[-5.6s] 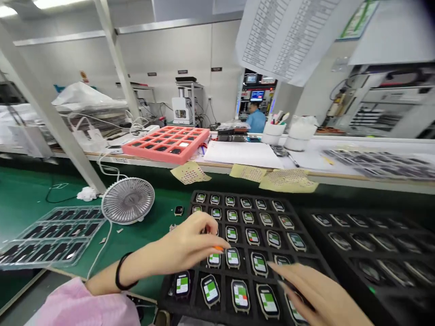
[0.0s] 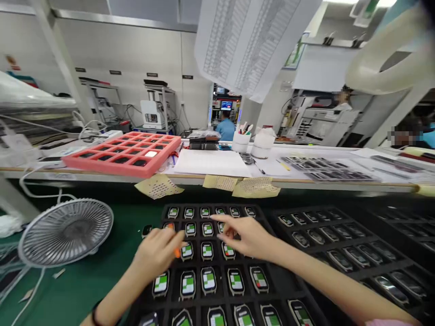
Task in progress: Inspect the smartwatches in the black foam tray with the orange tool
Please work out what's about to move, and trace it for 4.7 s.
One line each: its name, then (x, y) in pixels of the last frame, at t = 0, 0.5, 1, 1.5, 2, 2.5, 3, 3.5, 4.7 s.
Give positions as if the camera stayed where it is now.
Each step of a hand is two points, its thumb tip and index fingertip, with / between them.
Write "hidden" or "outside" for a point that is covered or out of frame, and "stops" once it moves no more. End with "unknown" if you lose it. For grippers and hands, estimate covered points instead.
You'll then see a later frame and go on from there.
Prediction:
orange stick tool: (175, 243) (203, 205) (193, 206) (194, 210) (191, 211) (182, 214) (183, 215) hidden (180, 203)
smartwatch with silver case: (173, 213) (174, 213) (174, 213) (174, 213) (169, 208) (166, 203) (161, 201) stops
smartwatch with silver case: (189, 213) (189, 213) (189, 213) (187, 214) (184, 216) (172, 214) (172, 214) (172, 214) (180, 211)
left hand: (179, 243)/(182, 236) (181, 214)/(180, 207) (181, 209)/(177, 208) (177, 222)/(179, 210) (173, 215)/(173, 203) (172, 209)/(168, 198) (167, 207)/(164, 196) stops
right hand: (223, 234)/(212, 218) (197, 208)/(196, 214) (185, 209)/(186, 207) (186, 211)/(187, 208) (183, 224)/(183, 213) (188, 213)/(183, 212) (185, 210)/(179, 213) (184, 208)/(180, 210) (174, 218)/(173, 212)

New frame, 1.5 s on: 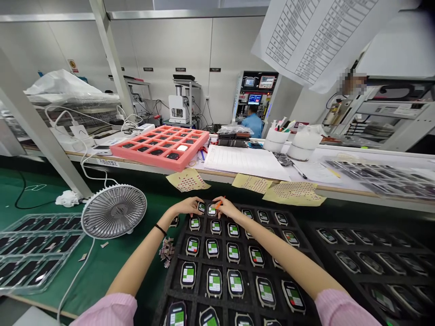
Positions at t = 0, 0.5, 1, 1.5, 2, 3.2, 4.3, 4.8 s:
orange stick tool: (219, 206) (216, 208) (208, 209) (208, 210) hidden (208, 198) hidden (273, 213)
smartwatch with silver case: (201, 207) (198, 202) (196, 196) (191, 194) (190, 194) (190, 193) (234, 209) (236, 212)
smartwatch with silver case: (212, 209) (210, 211) (198, 208) (198, 208) (198, 208) (207, 205) (262, 218) (274, 218)
left hand: (203, 216)/(205, 204) (201, 209)/(200, 197) (200, 203)/(196, 192) (196, 201)/(192, 189) (195, 201)/(191, 189) (195, 201)/(191, 189) (236, 221)/(232, 203) (237, 223)/(234, 205)
right hand: (212, 207)/(212, 203) (208, 219)/(208, 208) (214, 209)/(209, 207) (210, 205)/(205, 208) (210, 204)/(206, 204) (202, 212)/(200, 206) (263, 227)/(254, 209) (281, 226)/(269, 208)

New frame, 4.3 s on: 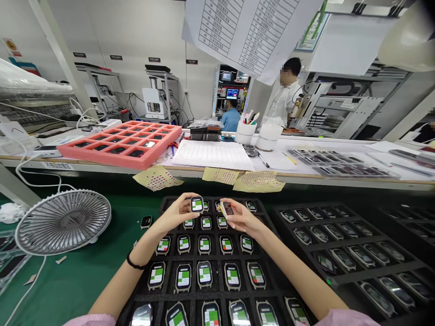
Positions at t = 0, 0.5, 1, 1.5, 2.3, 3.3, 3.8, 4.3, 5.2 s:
orange stick tool: hidden (236, 203) (233, 204) (230, 210) stops
smartwatch with silver case: (197, 205) (199, 207) (199, 208) stops
smartwatch with silver case: (227, 209) (237, 208) (228, 212) (221, 214) stops
left hand: (201, 215)/(199, 198) (202, 217)/(201, 200) (203, 218)/(202, 201) (203, 220)/(202, 203) (202, 207)/(202, 207) (200, 206)/(204, 207) (203, 211)/(205, 206) stops
right hand: (227, 218)/(221, 201) (242, 215)/(234, 199) (222, 222)/(222, 206) (223, 219)/(216, 204) (226, 213)/(217, 208) (224, 218)/(216, 210) (226, 218)/(217, 207) (223, 223)/(216, 206) (223, 222)/(217, 206)

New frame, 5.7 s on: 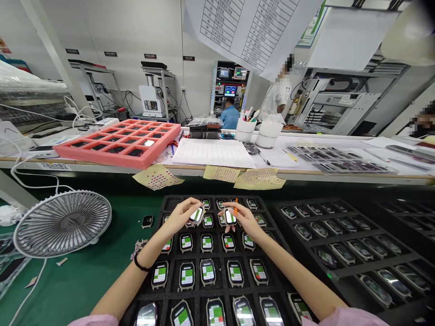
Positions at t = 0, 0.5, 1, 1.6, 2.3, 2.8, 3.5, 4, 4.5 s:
left hand: (203, 203)/(202, 208) (205, 212)/(206, 201) (200, 202)/(204, 204) (202, 204)/(205, 201) (202, 205)/(205, 202) (204, 208)/(204, 201) (207, 213)/(205, 203) (203, 206)/(204, 202) (198, 201)/(203, 202)
right hand: (229, 209)/(222, 205) (225, 216)/(220, 202) (230, 209)/(221, 203) (225, 218)/(220, 198) (228, 211)/(224, 205) (225, 218)/(221, 203) (226, 215)/(222, 203) stops

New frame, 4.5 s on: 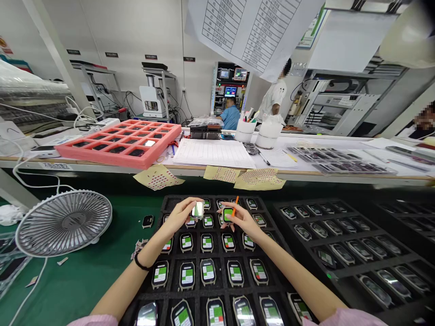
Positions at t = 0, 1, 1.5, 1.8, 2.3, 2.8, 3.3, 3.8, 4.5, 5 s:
orange stick tool: (235, 207) (235, 208) (235, 207) (235, 207) (235, 207) (235, 207) (235, 207) (234, 208) (224, 210) (215, 212)
smartwatch with silver case: (198, 209) (192, 208) (196, 208) (198, 208) (199, 205) (194, 206) (196, 202) (196, 204) (203, 216) (202, 219)
smartwatch with silver case: (228, 215) (228, 216) (228, 216) (227, 215) (229, 215) (228, 216) (228, 216) (228, 216) (215, 219) (205, 225)
left hand: (198, 201)/(203, 202) (195, 198)/(199, 200) (195, 199)/(201, 197) (199, 204)/(202, 197) (199, 206)/(201, 194) (201, 206)/(201, 197) (200, 206)/(199, 191) (194, 199)/(197, 191) (206, 225)/(211, 207) (202, 225)/(210, 211)
right hand: (226, 215)/(221, 204) (226, 215)/(220, 205) (226, 213)/(220, 204) (227, 213)/(220, 204) (227, 213)/(221, 204) (227, 213)/(221, 205) (227, 213)/(221, 204) (227, 213)/(220, 205) (215, 211)/(207, 205) (201, 223)/(200, 204)

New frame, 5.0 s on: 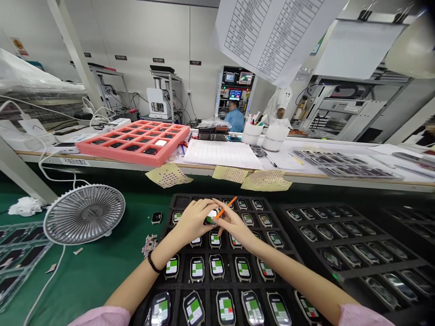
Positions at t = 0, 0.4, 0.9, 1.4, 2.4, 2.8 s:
orange stick tool: (226, 208) (229, 216) (231, 217) (245, 198) (259, 220) (256, 219)
left hand: (212, 220)/(220, 207) (222, 226)/(224, 210) (223, 230)/(226, 212) (221, 224)/(221, 204) stops
right hand: (213, 218)/(210, 201) (223, 222)/(211, 212) (220, 228)/(214, 212) (235, 204)/(227, 197) (265, 217)/(242, 220) (249, 215)/(233, 219)

